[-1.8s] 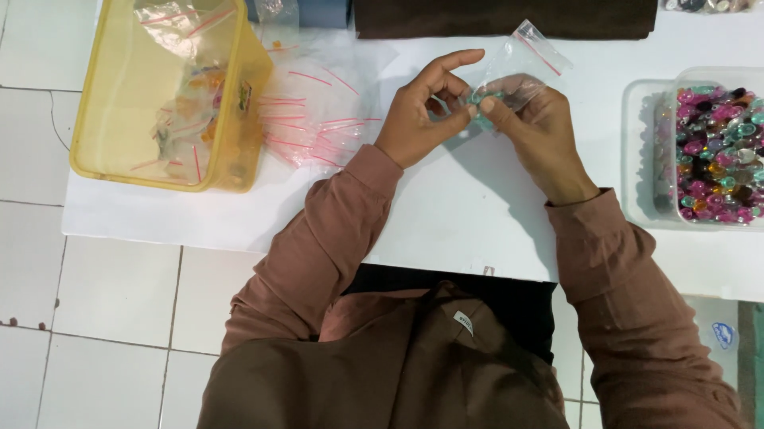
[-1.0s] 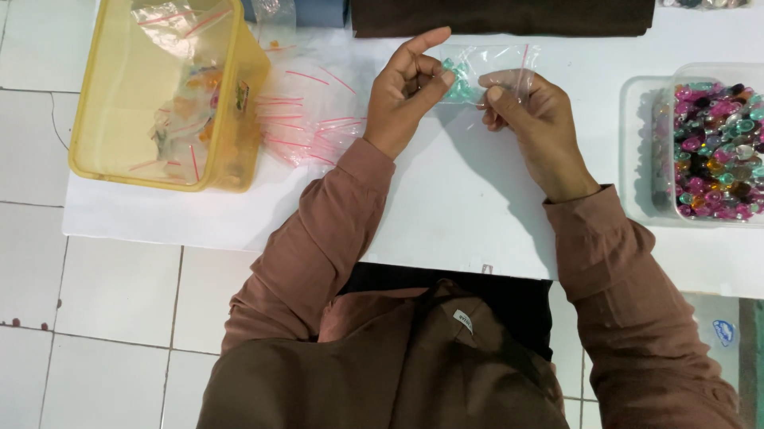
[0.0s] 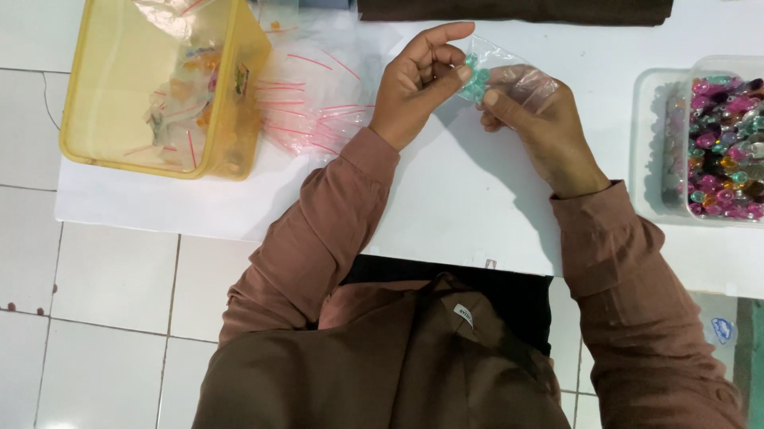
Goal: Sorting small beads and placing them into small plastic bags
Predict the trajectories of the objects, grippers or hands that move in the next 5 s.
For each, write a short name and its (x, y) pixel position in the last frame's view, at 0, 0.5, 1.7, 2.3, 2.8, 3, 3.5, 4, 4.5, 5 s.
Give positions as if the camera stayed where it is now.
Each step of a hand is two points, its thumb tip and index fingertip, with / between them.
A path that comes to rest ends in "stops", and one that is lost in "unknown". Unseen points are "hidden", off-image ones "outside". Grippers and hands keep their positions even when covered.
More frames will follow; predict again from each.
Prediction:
small clear zip bag of teal beads: (506, 77) (510, 79) (516, 92) (500, 62) (493, 51) (484, 66) (483, 90) (471, 85) (468, 91) (473, 95)
left hand: (466, 72)/(469, 30) (474, 84)/(476, 40) (486, 98)/(490, 55) (469, 88)/(479, 39) (476, 81)/(477, 61) (461, 59)/(459, 28) (485, 102)/(486, 57) (484, 96)/(481, 52) (478, 89)/(482, 62) (478, 84)/(490, 56)
right hand: (488, 95)/(489, 80) (495, 85)/(485, 82) (491, 89)/(497, 87) (499, 78)/(511, 52) (491, 91)/(506, 48) (510, 82)/(497, 59) (515, 65)/(521, 42) (481, 97)/(498, 65) (496, 81)/(502, 55) (504, 76)/(510, 53)

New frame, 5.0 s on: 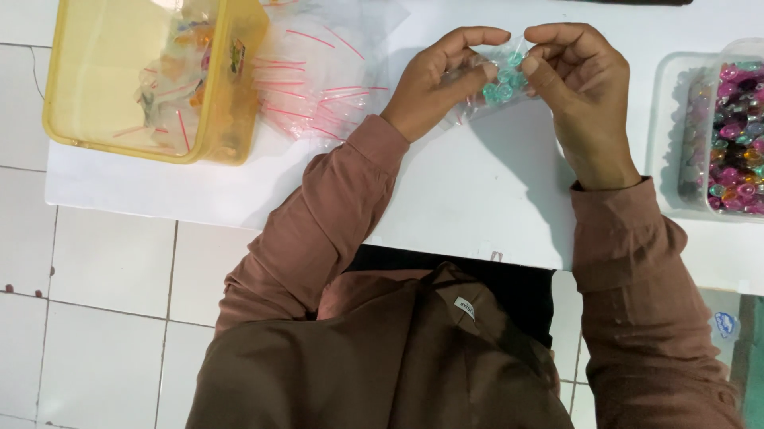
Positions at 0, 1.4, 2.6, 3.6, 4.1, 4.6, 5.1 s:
small clear zip bag of teal beads: (487, 81) (478, 54) (508, 67) (511, 72) (505, 58) (509, 53) (499, 52)
left hand: (494, 69)/(508, 39) (486, 59)/(465, 5) (489, 74)/(495, 25) (496, 71)/(501, 41) (485, 57)/(491, 49) (494, 69)/(498, 47) (489, 72)/(493, 40)
right hand: (523, 61)/(529, 35) (500, 86)/(508, 46) (496, 89)/(510, 76) (505, 71)/(503, 81) (496, 89)/(505, 57) (495, 86)/(517, 70) (499, 80)/(506, 78)

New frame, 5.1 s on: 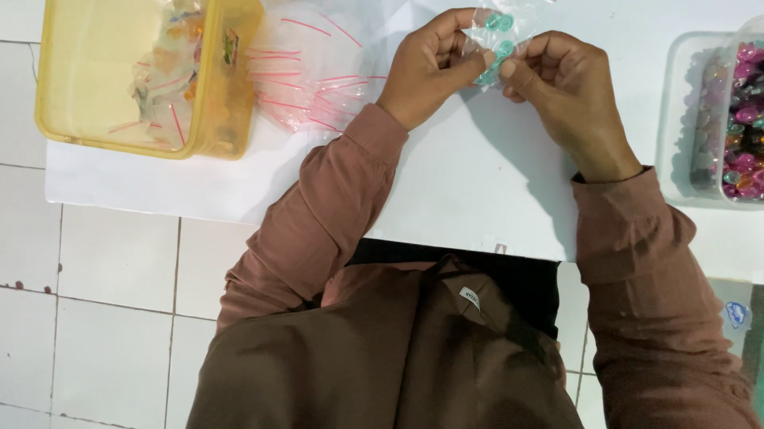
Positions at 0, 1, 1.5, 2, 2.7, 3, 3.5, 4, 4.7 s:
small clear zip bag of teal beads: (501, 36) (512, 42) (509, 50) (522, 34) (535, 34) (533, 36) (525, 45) (508, 81) (514, 90)
left hand: (490, 58)/(494, 24) (492, 63)/(506, 17) (495, 56)/(505, 21) (490, 72)/(502, 23) (492, 70)/(509, 27) (493, 61)/(505, 19) (489, 62)/(505, 20) (484, 54)/(488, 34) (503, 92)/(515, 40)
right hand: (501, 65)/(508, 63) (505, 60)/(509, 61) (492, 69)/(515, 73) (499, 67)/(518, 50) (490, 71)/(501, 67) (495, 66)/(503, 77) (515, 50)/(516, 61) (556, 38)/(562, 23) (548, 53)/(546, 55)

